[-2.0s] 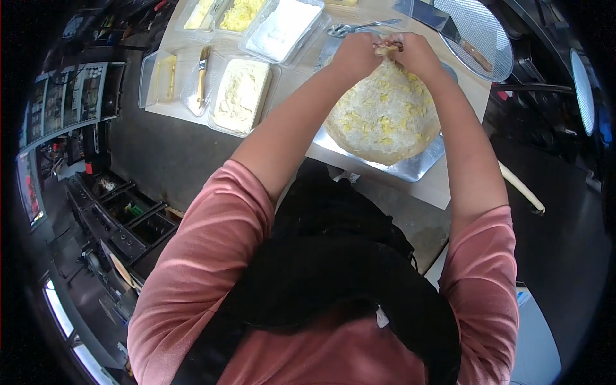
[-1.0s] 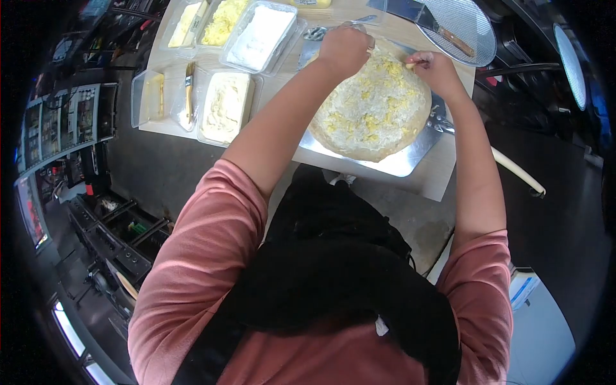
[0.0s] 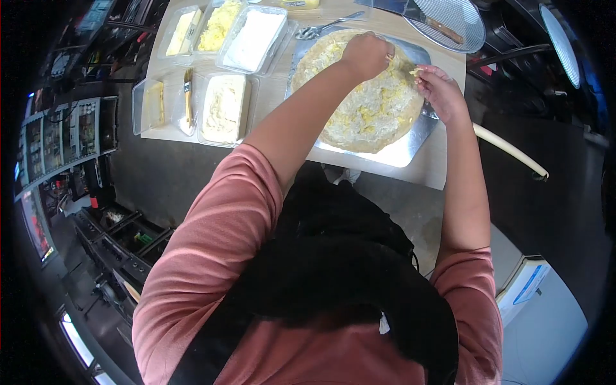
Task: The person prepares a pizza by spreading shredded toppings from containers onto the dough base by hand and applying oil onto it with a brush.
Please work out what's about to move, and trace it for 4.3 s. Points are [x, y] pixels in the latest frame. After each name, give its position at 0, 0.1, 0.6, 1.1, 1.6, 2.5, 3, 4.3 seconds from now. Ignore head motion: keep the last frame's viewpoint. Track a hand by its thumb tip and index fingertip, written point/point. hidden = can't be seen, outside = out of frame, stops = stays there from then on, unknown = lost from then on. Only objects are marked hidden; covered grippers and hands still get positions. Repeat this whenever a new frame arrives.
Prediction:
left hand: [384, 62]/[387, 55] [385, 60]/[388, 53] [342, 88]/[348, 81] [340, 78]/[346, 71] [350, 74]/[355, 64] [365, 83]/[366, 79] [368, 99]/[371, 94] [363, 136]/[369, 125]
right hand: [420, 72]/[418, 69] [420, 73]/[418, 70] [373, 91]/[369, 84] [372, 102]/[368, 96] [378, 76]/[371, 70] [404, 111]/[398, 104] [409, 115]/[406, 110] [414, 105]/[413, 98]

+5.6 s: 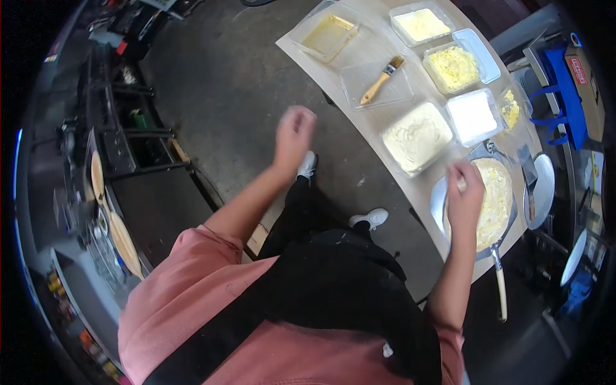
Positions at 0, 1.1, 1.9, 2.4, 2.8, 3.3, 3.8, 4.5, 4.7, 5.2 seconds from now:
left hand: [311, 117]/[311, 118] [318, 55]/[344, 75] [446, 191]/[449, 188] [464, 188]/[468, 188] [469, 178]/[468, 177] [477, 176]/[479, 175] [480, 180]/[484, 172] [487, 187]/[485, 183] [455, 190]/[454, 184] [293, 21]/[290, 22]
right hand: [451, 169]/[454, 168] [349, 83]/[353, 78] [468, 212]/[468, 209] [471, 206]/[472, 198] [484, 182]/[483, 177] [488, 183]/[488, 180] [486, 187]/[489, 183] [489, 196]/[490, 198] [487, 208]/[489, 206] [376, 75]/[391, 84]

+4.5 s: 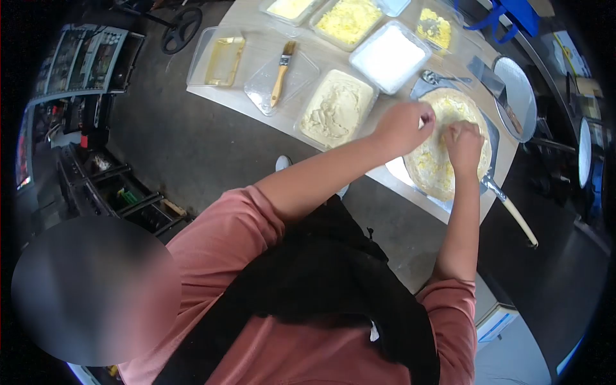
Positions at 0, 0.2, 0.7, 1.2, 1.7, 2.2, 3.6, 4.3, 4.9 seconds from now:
clear plastic oil container: [220, 59] [220, 59] [219, 61] [233, 55] [252, 98] [365, 202] [369, 156] [364, 152] [397, 162]
wooden-handled pastry brush: [282, 73] [282, 73] [282, 71] [298, 63] [256, 90] [370, 222] [439, 213] [462, 213] [472, 208]
left hand: [432, 125]/[429, 122] [380, 150]/[379, 144] [183, 69]/[185, 69] [198, 59]/[203, 62] [206, 90]/[210, 91] [320, 203]/[316, 196] [347, 166]/[350, 146] [342, 164]/[347, 142] [383, 178]/[384, 156]
right hand: [450, 130]/[452, 132] [453, 145]/[454, 142] [267, 75]/[285, 74] [278, 74]/[291, 77] [243, 113]/[242, 102] [369, 258]/[374, 252] [440, 234]/[444, 233] [461, 236]/[467, 233] [480, 227]/[484, 223]

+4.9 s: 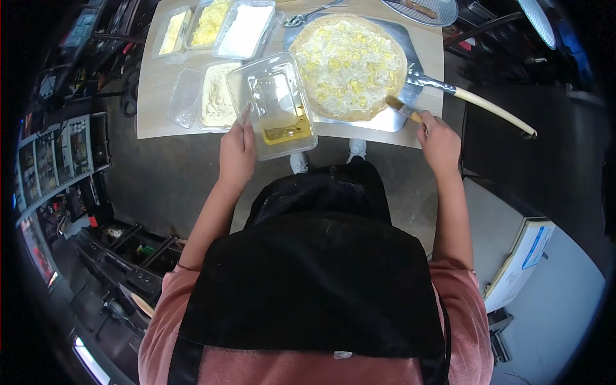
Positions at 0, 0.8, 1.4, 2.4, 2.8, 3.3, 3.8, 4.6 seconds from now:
clear plastic oil container: [273, 106] [327, 97] [343, 97] [304, 97] [310, 98] [314, 108] [328, 89] [315, 88]
wooden-handled pastry brush: [408, 113] [424, 80] [382, 103] [426, 65] [426, 50] [415, 32] [361, 73] [405, 24]
left hand: [249, 124]/[248, 107] [298, 111]/[292, 112] [314, 109]/[307, 108] [281, 113]/[275, 124] [287, 117]/[283, 123] [291, 130]/[284, 112] [306, 112]/[295, 103] [295, 111]/[288, 111]
right hand: [423, 127]/[425, 120] [447, 110]/[447, 96] [408, 124]/[409, 113] [444, 78]/[444, 71] [445, 59]/[442, 50] [434, 35]/[429, 27] [396, 79]/[388, 67] [424, 30]/[422, 24]

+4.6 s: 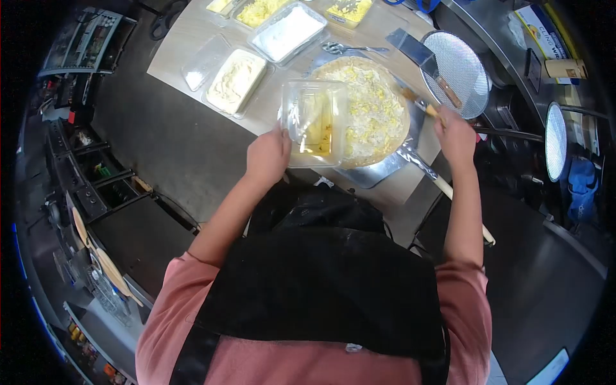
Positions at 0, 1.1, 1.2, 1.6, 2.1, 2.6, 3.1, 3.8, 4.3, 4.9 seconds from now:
clear plastic oil container: [314, 122] [321, 113] [326, 110] [326, 109] [298, 116] [281, 121] [252, 102] [244, 84] [255, 82] [222, 73]
wooden-handled pastry brush: [424, 106] [372, 114] [353, 118] [366, 107] [397, 73] [377, 68] [353, 66] [314, 85] [246, 96] [308, 95]
left hand: [286, 134]/[281, 130] [293, 126]/[287, 118] [297, 123]/[290, 112] [300, 120]/[294, 119] [274, 129]/[268, 135] [257, 135]/[254, 139] [221, 111]/[227, 94] [217, 86]/[217, 85] [229, 81]/[225, 84] [198, 77]/[198, 80]
right hand: [438, 119]/[440, 113] [397, 129]/[397, 120] [373, 134]/[373, 125] [385, 124]/[387, 111] [412, 83]/[412, 75] [390, 75]/[391, 69] [354, 78]/[361, 76] [316, 107]/[323, 103] [255, 117]/[257, 111] [313, 105]/[318, 104]

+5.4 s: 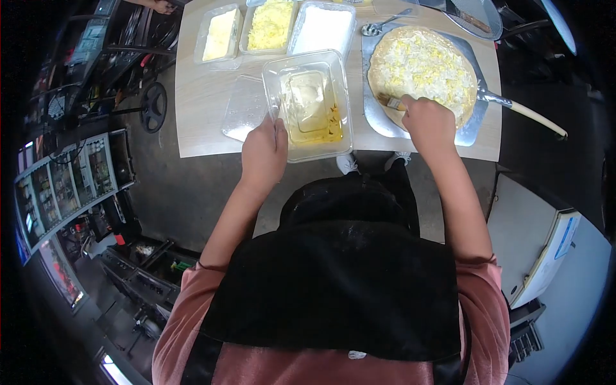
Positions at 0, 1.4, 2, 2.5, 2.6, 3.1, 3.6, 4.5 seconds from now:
clear plastic oil container: [308, 106] [342, 104] [321, 100] [322, 106] [322, 109] [325, 128] [226, 146] [201, 106]
wooden-handled pastry brush: [398, 104] [432, 135] [415, 129] [457, 153] [466, 149] [486, 142] [355, 138] [278, 99]
left hand: [281, 123]/[277, 128] [315, 119]/[310, 116] [293, 119]/[290, 101] [298, 126]/[293, 109] [298, 132]/[293, 114] [303, 155]/[295, 135] [210, 174]/[206, 158] [183, 123]/[186, 112]
right hand: [410, 111]/[411, 105] [449, 156]/[450, 144] [430, 145]/[433, 139] [467, 168]/[471, 165] [475, 166]/[479, 163] [497, 157]/[499, 153] [385, 149]/[382, 135] [303, 122]/[300, 105]

